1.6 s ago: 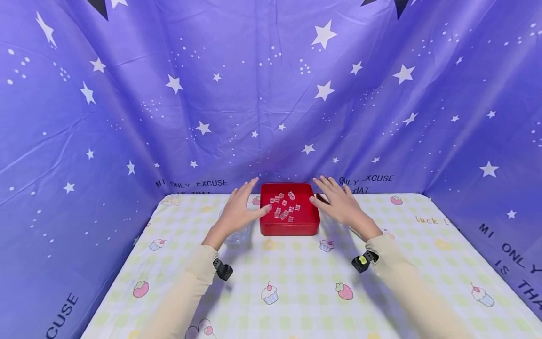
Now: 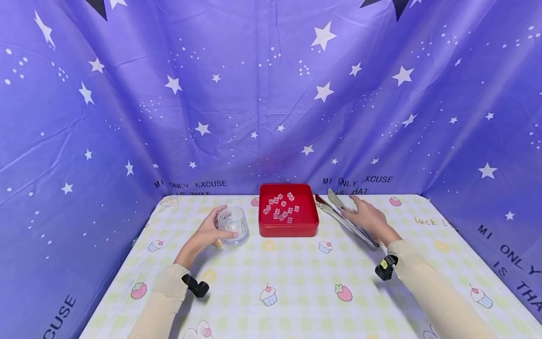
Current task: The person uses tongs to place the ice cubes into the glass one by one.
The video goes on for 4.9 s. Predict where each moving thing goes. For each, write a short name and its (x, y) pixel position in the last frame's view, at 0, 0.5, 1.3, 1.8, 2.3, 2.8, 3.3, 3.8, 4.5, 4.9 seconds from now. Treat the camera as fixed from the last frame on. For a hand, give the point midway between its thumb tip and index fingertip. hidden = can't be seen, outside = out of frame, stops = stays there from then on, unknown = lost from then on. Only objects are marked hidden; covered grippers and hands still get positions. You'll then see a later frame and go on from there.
clear textured glass: (233, 226) (234, 225) (250, 229) (266, 238) (282, 244) (289, 245) stops
metal tongs: (346, 218) (345, 218) (344, 216) (344, 216) (344, 216) (343, 213) (343, 207) (344, 205) (344, 195) (344, 190)
left hand: (237, 220) (242, 223) (260, 226) (276, 234) (294, 241) (302, 244) (303, 247) stops
right hand: (354, 203) (355, 210) (352, 218) (352, 219) (354, 224) (354, 222) (354, 212) (354, 211) (357, 201) (358, 196)

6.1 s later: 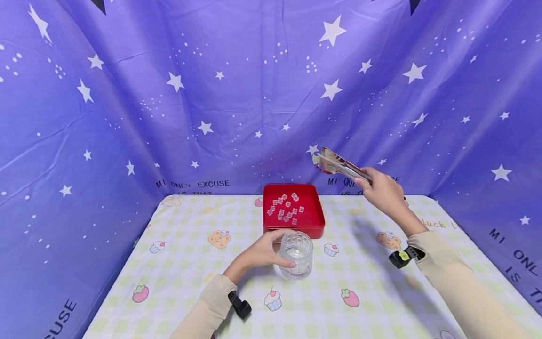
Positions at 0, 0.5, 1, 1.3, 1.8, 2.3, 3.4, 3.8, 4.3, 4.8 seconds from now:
metal tongs: (350, 169) (347, 170) (347, 172) (345, 172) (338, 176) (334, 176) (330, 177) (326, 180) (323, 185) (321, 186)
right hand: (364, 174) (361, 174) (361, 175) (359, 176) (351, 179) (343, 179) (340, 175) (334, 180) (331, 187) (328, 187)

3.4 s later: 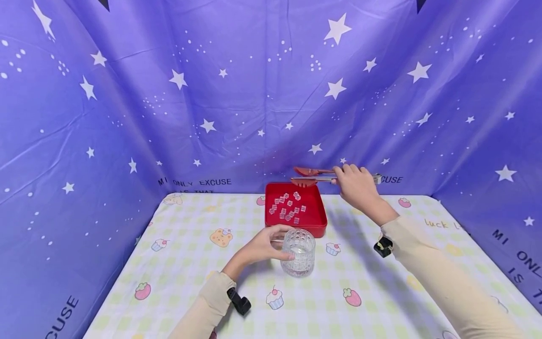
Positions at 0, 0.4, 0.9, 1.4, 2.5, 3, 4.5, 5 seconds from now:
metal tongs: (333, 176) (329, 179) (325, 184) (323, 185) (320, 192) stops
right hand: (342, 175) (337, 179) (333, 186) (331, 187) (326, 189) stops

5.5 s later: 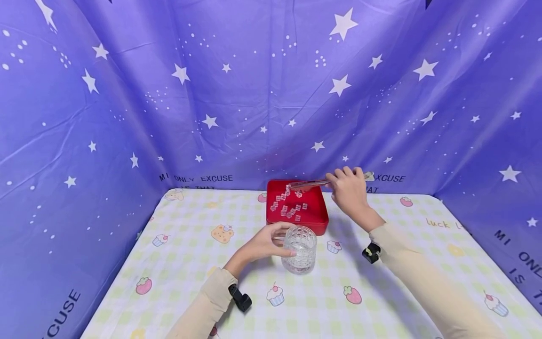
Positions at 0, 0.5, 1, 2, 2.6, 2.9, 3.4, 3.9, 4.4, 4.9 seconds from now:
metal tongs: (329, 182) (339, 178) (345, 183) (348, 193) (345, 200) (344, 202) (343, 204) stops
clear ice cube: (289, 187) (294, 179) (298, 185) (304, 202) (303, 213) (302, 216) (301, 220) (302, 223) hidden hidden
right hand: (336, 178) (347, 176) (356, 181) (361, 190) (359, 196) (358, 198) (356, 201) stops

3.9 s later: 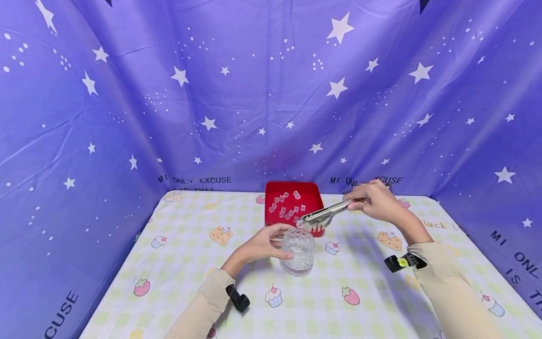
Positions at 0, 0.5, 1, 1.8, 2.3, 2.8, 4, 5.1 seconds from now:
metal tongs: (340, 207) (340, 208) (339, 207) (338, 202) (337, 193) (334, 185) (330, 194) (327, 198)
right hand: (354, 204) (353, 206) (351, 206) (351, 200) (350, 191) (344, 183) (339, 192) (337, 198)

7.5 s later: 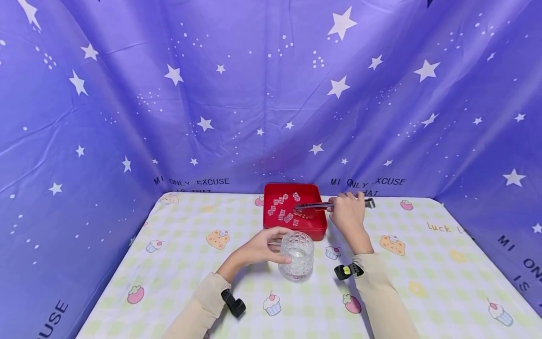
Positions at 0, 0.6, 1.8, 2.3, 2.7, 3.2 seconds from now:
metal tongs: (329, 206) (329, 205) (337, 193) (337, 200) (337, 205) (337, 210)
clear ice cube: (296, 210) (296, 206) (294, 192) (296, 204) (296, 214) (297, 224)
right hand: (339, 206) (339, 204) (351, 191) (352, 198) (350, 203) (349, 210)

